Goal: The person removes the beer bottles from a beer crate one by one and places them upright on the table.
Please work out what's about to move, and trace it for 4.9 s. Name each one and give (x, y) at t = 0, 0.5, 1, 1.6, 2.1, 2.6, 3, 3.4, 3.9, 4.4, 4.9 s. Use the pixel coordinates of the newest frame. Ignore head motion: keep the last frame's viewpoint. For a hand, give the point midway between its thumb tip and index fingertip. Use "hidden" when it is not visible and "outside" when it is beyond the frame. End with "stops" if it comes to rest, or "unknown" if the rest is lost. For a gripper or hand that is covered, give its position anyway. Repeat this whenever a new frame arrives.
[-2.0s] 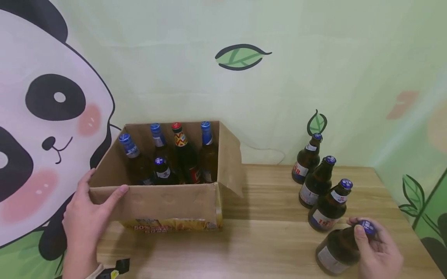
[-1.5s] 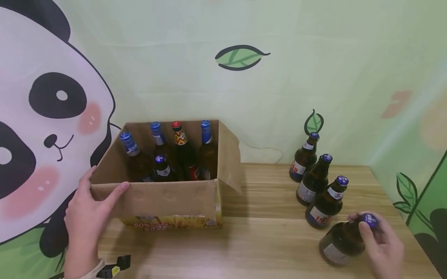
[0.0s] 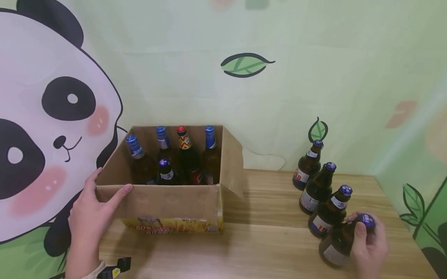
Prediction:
right hand: (346, 210) (346, 209) (345, 208) (347, 201) (299, 181) (207, 149) (156, 125) (163, 161) (167, 171) (166, 174) (162, 172)

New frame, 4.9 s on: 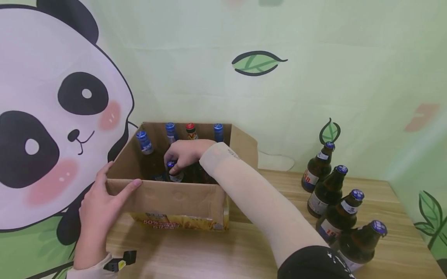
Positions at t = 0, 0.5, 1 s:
stubby brown 1998 beer bottle: (176, 175) (165, 162) (186, 135)
right hand: (170, 168) (158, 141) (176, 88)

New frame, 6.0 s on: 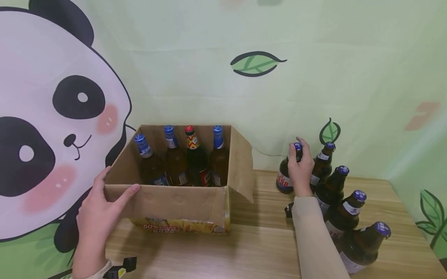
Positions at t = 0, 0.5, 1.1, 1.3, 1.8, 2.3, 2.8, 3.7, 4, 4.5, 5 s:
clear golden beer bottle with blue neck: (219, 160) (219, 160) (219, 160) (219, 160) (219, 160) (219, 161) (218, 162) (218, 161) (219, 161) (218, 155) (234, 144)
right hand: (286, 141) (290, 138) (278, 134) (267, 131) (216, 130) (210, 132) (209, 137) (210, 137) (211, 135) (210, 122) (260, 92)

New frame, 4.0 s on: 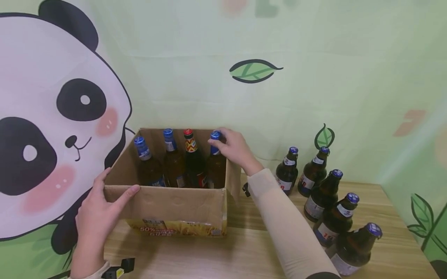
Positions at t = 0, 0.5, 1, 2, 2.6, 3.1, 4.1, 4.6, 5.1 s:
clear golden beer bottle with blue neck: (217, 164) (216, 158) (232, 146) (286, 203) (282, 201) (282, 202) (286, 194) stops
right hand: (209, 138) (209, 125) (258, 96) (295, 161) (285, 164) (283, 162) (288, 156) stops

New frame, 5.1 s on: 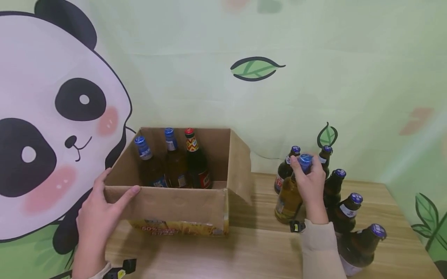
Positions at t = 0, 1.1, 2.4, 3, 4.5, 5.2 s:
green beer bottle with red cap: (198, 162) (198, 162) (198, 162) (197, 162) (193, 167) (186, 152)

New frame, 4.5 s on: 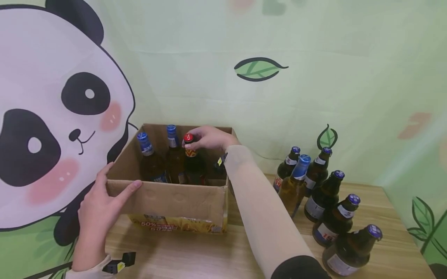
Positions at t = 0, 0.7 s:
green beer bottle with red cap: (194, 164) (188, 148)
right hand: (186, 146) (180, 120)

